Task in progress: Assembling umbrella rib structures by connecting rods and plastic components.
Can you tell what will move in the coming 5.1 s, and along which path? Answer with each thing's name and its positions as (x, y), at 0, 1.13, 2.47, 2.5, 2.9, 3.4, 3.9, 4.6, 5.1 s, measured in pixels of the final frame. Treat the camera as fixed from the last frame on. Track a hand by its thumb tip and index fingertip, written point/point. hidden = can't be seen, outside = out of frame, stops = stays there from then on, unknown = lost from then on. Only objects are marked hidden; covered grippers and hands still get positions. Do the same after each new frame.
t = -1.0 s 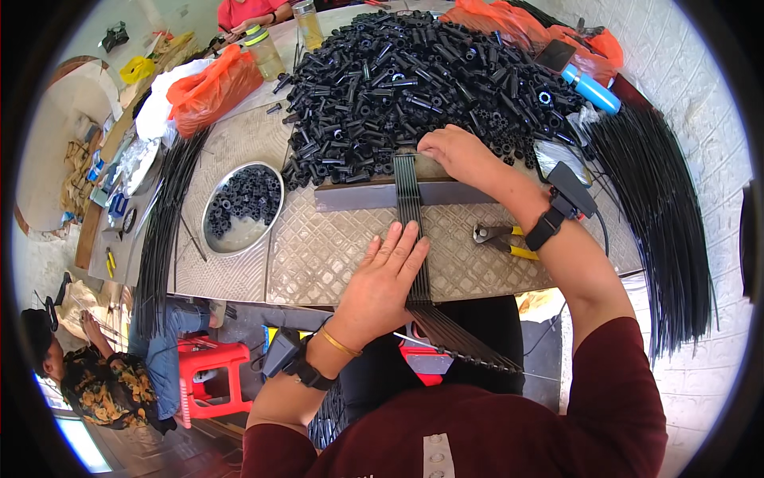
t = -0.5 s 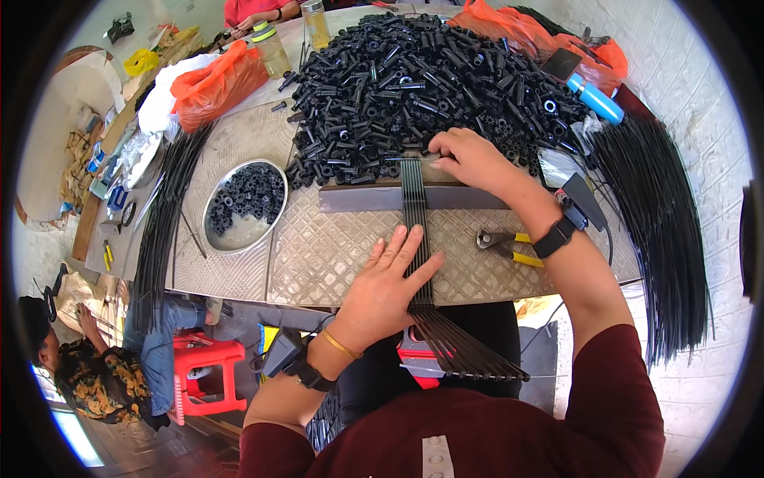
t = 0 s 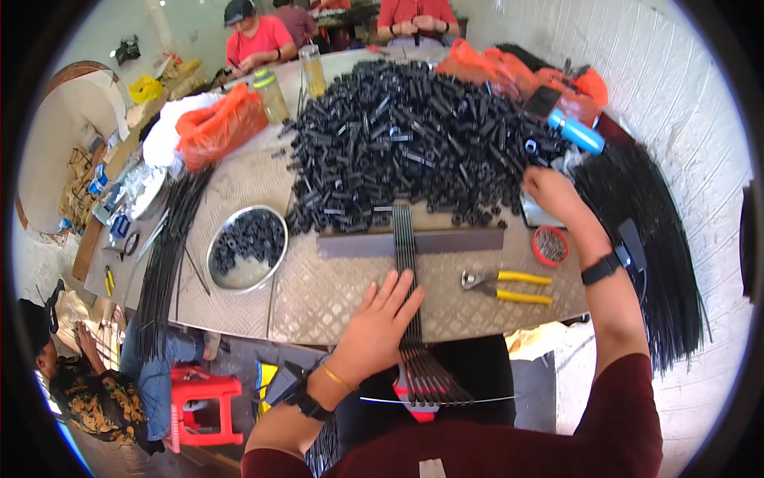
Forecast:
bundle of black umbrella ribs: (408, 305) (403, 348) stops
thin silver wire: hidden (534, 196) (393, 229) (393, 229) (392, 230) (390, 229) (388, 229) stops
left hand: (410, 343)/(421, 290) (419, 368)/(412, 318) stops
right hand: (524, 187)/(530, 183) (547, 199)/(547, 196) (423, 223)/(418, 220) (424, 222)/(419, 220) (417, 222)/(413, 220) (411, 225)/(411, 223) (407, 222)/(408, 218) stops

